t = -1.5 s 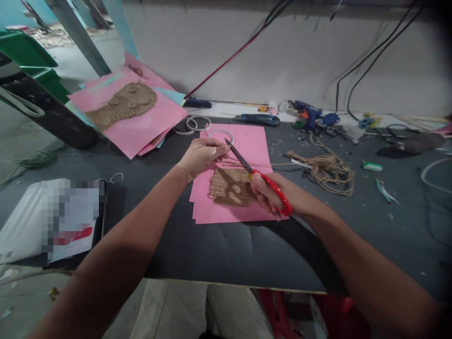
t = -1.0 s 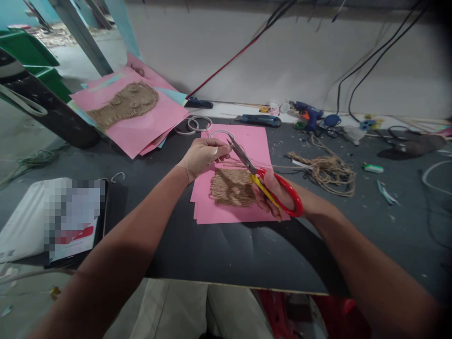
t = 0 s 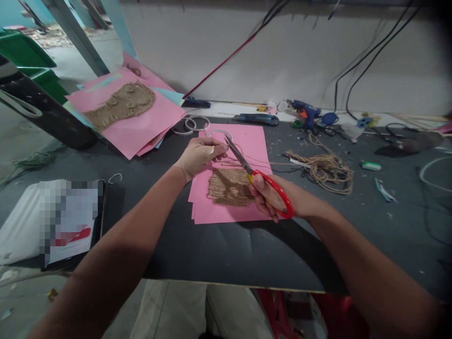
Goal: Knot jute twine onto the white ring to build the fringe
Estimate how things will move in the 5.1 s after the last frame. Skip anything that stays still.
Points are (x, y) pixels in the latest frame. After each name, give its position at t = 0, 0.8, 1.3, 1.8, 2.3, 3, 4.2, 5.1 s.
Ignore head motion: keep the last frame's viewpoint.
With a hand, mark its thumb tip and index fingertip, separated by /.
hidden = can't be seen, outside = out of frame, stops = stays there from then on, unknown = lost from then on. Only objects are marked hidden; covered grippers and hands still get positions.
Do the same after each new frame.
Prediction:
scissors with red and yellow handles: (254, 175) (275, 152) (250, 176) (244, 185) (241, 187) (243, 189) (237, 201) (237, 201)
jute twine strand: (227, 153) (220, 149) (215, 145) (215, 145) (214, 145) (213, 144) (222, 150) (238, 156)
left hand: (229, 147)/(227, 153) (221, 148)/(221, 149) (217, 143)/(216, 142) (219, 142)/(216, 141) (219, 142)/(214, 140) (214, 138)/(213, 137) (223, 146)/(221, 145) (225, 146)/(221, 147)
right hand: (252, 180)/(256, 201) (259, 161)/(269, 172) (251, 188)/(258, 181) (252, 192)/(253, 188) (248, 196)/(253, 190) (249, 196)/(254, 192) (247, 178)/(243, 174) (262, 163)/(263, 166)

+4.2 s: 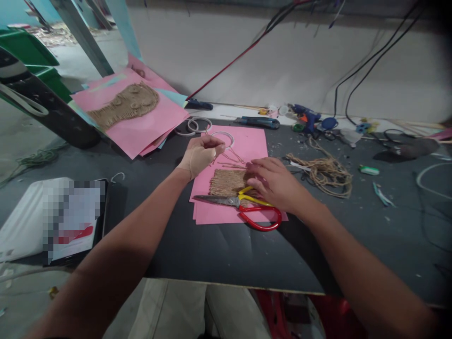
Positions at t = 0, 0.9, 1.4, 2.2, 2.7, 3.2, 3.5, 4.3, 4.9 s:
jute twine strand: (225, 152) (240, 158) (244, 159) (249, 166) (248, 159) (236, 144) (243, 147) (250, 146) (237, 154)
left hand: (226, 148)/(224, 147) (228, 148)/(224, 148) (227, 147)/(225, 143) (239, 166)/(241, 166) (240, 165)/(239, 165) (202, 126)/(203, 128) (206, 126)/(207, 128) (190, 124)/(189, 126) (213, 132)/(212, 133)
right hand: (248, 180)/(245, 176) (263, 165)/(265, 168) (264, 165)/(264, 169) (264, 166)/(257, 161) (262, 166)/(258, 164) (271, 165)/(274, 171) (284, 165)/(289, 170) (316, 164)/(314, 165) (290, 170)/(284, 156)

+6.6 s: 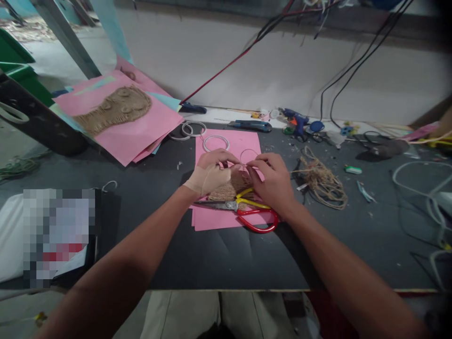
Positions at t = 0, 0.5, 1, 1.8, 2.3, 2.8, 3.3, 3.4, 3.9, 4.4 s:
jute twine strand: (244, 165) (256, 164) (235, 165) (237, 169) (235, 168) (235, 168) (242, 154) (244, 154) (232, 167) (233, 167)
left hand: (239, 166)/(242, 166) (231, 155)/(228, 152) (236, 165)/(233, 161) (239, 170)/(237, 168) (238, 169)/(235, 169) (235, 166)/(230, 164) (223, 146)/(216, 149) (222, 146)/(216, 148) (232, 166)/(228, 164) (232, 164)/(229, 164)
right hand: (251, 168)/(247, 167) (294, 144)/(294, 144) (242, 164)/(242, 165) (240, 172)/(239, 174) (239, 173)/(238, 171) (239, 173)/(238, 171) (266, 158)/(264, 158) (269, 156)/(267, 158) (232, 177)/(234, 162) (235, 173)/(236, 169)

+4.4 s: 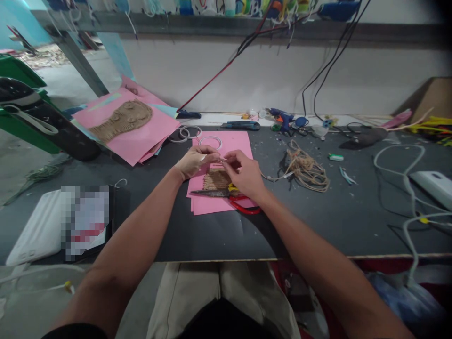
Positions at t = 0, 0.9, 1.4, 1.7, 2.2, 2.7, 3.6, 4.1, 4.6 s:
right hand: (223, 164)/(224, 161) (225, 164)/(225, 164) (226, 164)/(226, 164) (226, 164)/(225, 164) (226, 165)/(224, 165) (232, 160)/(231, 160) (236, 158)/(237, 162) stops

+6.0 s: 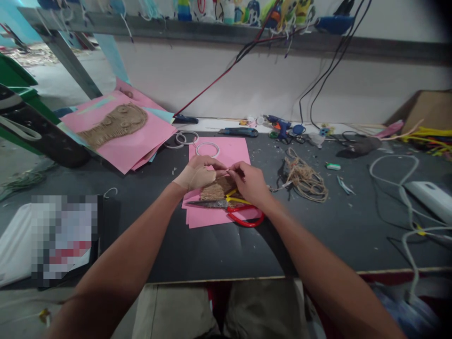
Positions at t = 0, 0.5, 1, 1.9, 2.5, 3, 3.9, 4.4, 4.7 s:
scissors with red and yellow handles: (226, 204) (226, 204) (226, 204) (226, 204) (227, 205) (232, 197) (237, 175) (234, 178) (234, 178)
jute twine strand: (225, 170) (224, 171) (231, 164) (254, 156) (230, 163) (231, 163) (226, 160) stops
left hand: (226, 173)/(227, 172) (224, 173)/(226, 174) (215, 167)/(216, 168) (210, 162)/(211, 161) stops
right hand: (229, 171)/(229, 173) (230, 173)/(230, 174) (250, 163)/(249, 163) (303, 153)/(301, 153) (245, 214)/(245, 202) (257, 209)/(254, 204) (233, 181)/(242, 193) (232, 180)/(237, 195) (230, 185)/(237, 195)

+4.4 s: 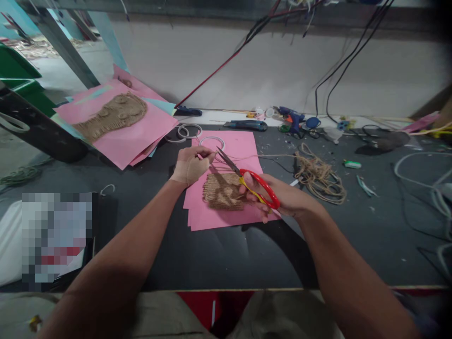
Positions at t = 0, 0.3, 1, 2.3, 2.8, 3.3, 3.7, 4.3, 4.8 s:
right hand: (240, 180)/(246, 196) (238, 185)/(246, 196) (234, 182)/(244, 194) (227, 191)/(248, 199) (226, 196)/(240, 199) (228, 194)/(237, 196) (231, 188)/(239, 196) stops

